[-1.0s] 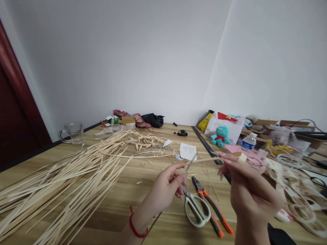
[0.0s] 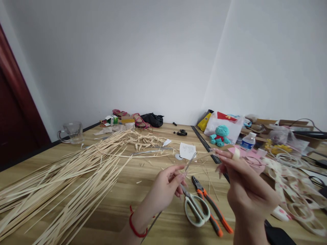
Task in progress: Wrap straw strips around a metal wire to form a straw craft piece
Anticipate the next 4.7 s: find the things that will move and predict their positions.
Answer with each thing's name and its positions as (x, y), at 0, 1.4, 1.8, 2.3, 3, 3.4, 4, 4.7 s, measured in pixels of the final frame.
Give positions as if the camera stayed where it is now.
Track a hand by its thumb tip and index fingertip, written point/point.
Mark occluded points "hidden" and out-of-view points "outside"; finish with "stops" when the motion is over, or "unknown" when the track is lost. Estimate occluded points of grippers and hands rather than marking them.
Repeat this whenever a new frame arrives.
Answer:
metal wire: (173, 189) (173, 188) (172, 188) (172, 189) (172, 188) (172, 189) (173, 188) (161, 193)
straw strip: (207, 154) (208, 156) (208, 156) (209, 156) (209, 156) (209, 157) (206, 156) (193, 147)
left hand: (186, 175)/(187, 169) (185, 175)/(184, 164) (184, 175)/(184, 164) (184, 176)/(184, 164) (183, 175)/(183, 163) (184, 176)/(184, 164) (184, 176)/(185, 164) (178, 169)/(180, 171)
right hand: (230, 166)/(224, 160) (230, 162)/(228, 153) (230, 161)/(228, 152) (230, 160)/(229, 152) (228, 161)/(227, 152) (229, 160)/(228, 152) (223, 161)/(222, 152) (196, 158)/(196, 154)

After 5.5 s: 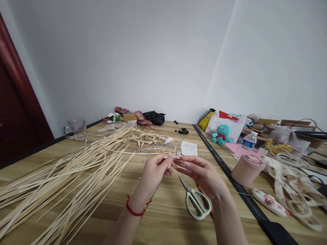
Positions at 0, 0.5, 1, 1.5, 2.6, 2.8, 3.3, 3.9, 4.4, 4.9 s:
metal wire: (156, 188) (163, 187) (186, 186) (190, 187) (199, 186) (199, 186) (195, 187) (186, 186) stops
straw strip: (176, 157) (184, 144) (180, 145) (186, 150) (191, 153) (189, 154) (167, 157) (159, 169) (158, 159) (162, 153)
left hand: (175, 157)/(176, 158) (177, 158)/(179, 161) (167, 154)/(169, 158) (174, 158)/(175, 165) (172, 165)/(171, 177) (169, 171)/(167, 184) (148, 141)/(159, 145) (169, 159)/(172, 152) (162, 152)/(163, 145) (141, 145)/(161, 151)
right hand: (187, 163)/(183, 160) (167, 175)/(166, 176) (182, 157)/(180, 160) (196, 149)/(190, 156) (203, 148)/(200, 155) (202, 148)/(198, 154) (197, 154)/(186, 158) (179, 157)/(173, 165) (175, 157)/(169, 164) (178, 154)/(172, 158)

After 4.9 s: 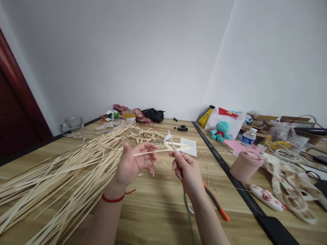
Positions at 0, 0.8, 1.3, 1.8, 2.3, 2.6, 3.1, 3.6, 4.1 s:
metal wire: (183, 185) (191, 184) (188, 183) (180, 184) (181, 185) (185, 186) (193, 186) (197, 184) (201, 185)
straw strip: (158, 151) (170, 168) (172, 182) (162, 184) (161, 186) (162, 188) (164, 188) (161, 185) (158, 171)
left hand: (136, 143)/(158, 149) (156, 184)/(154, 190) (138, 168)/(144, 166) (176, 165)/(172, 177) (176, 168)/(169, 183) (179, 170)/(170, 186) (182, 171)/(171, 188) (179, 173)/(166, 189) (162, 170)/(151, 184)
right hand: (176, 151)/(170, 156) (194, 145)/(191, 155) (187, 147)/(183, 152) (181, 149)/(172, 152) (181, 149)/(175, 153) (189, 147)/(182, 150) (200, 145)/(195, 144) (202, 144)/(196, 146) (195, 148)/(190, 151)

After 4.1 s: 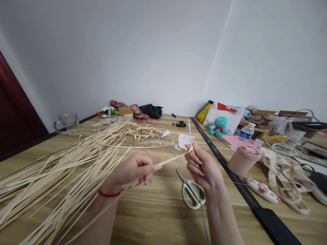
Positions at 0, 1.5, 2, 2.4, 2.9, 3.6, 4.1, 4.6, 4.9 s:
metal wire: (198, 182) (184, 186) (183, 186) (183, 187) (178, 186) (162, 194) (164, 195) (161, 200) (160, 201)
straw strip: (153, 169) (159, 195) (155, 197) (155, 197) (146, 192) (146, 155) (148, 160) (144, 169) (143, 167)
left hand: (158, 168)/(147, 181) (178, 167)/(174, 182) (177, 166)/(173, 182) (177, 167)/(173, 182) (168, 158)/(168, 172) (149, 147)/(154, 150) (153, 149)/(154, 152) (154, 153)/(154, 157) (152, 151)/(152, 157)
right hand: (192, 144)/(187, 147) (181, 147)/(177, 151) (181, 146)/(178, 151) (181, 146)/(178, 151) (171, 150)/(169, 154) (149, 165)/(144, 166) (147, 173)/(142, 168) (140, 174)/(139, 179) (139, 172)/(139, 181)

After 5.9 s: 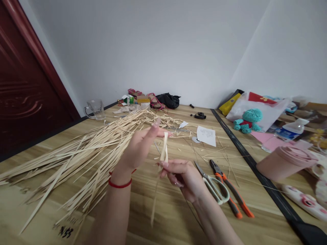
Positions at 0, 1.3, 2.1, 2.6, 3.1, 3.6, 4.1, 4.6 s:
metal wire: (184, 197) (196, 203) (196, 207) (196, 216) (195, 212) (203, 210) (205, 211) (197, 213)
straw strip: (165, 148) (184, 152) (183, 150) (190, 159) (189, 149) (175, 158) (169, 157) (178, 154)
right hand: (162, 164)/(158, 166) (193, 175)/(189, 172) (191, 176)/(186, 174) (191, 177)/(187, 177) (188, 177)/(183, 175) (199, 175)/(194, 172) (200, 173)/(195, 168) (190, 175)/(187, 165)

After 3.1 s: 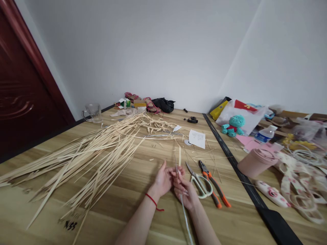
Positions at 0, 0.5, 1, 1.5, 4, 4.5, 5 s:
metal wire: (182, 203) (189, 201) (191, 201) (184, 203) (184, 210) (179, 207) (149, 203)
straw strip: (180, 151) (167, 159) (163, 158) (170, 156) (170, 155) (164, 155) (171, 168)
left hand: (167, 161)/(180, 167) (149, 154)/(159, 152) (134, 152)/(142, 148) (164, 157)/(165, 159) (180, 172)/(180, 174) (175, 166)/(174, 173) (156, 157)/(157, 158)
right hand: (178, 175)/(174, 173) (187, 173)/(184, 170) (188, 171)/(184, 167) (180, 172)/(178, 165) (177, 174)/(172, 173) (177, 175)/(173, 169) (188, 175)/(185, 179)

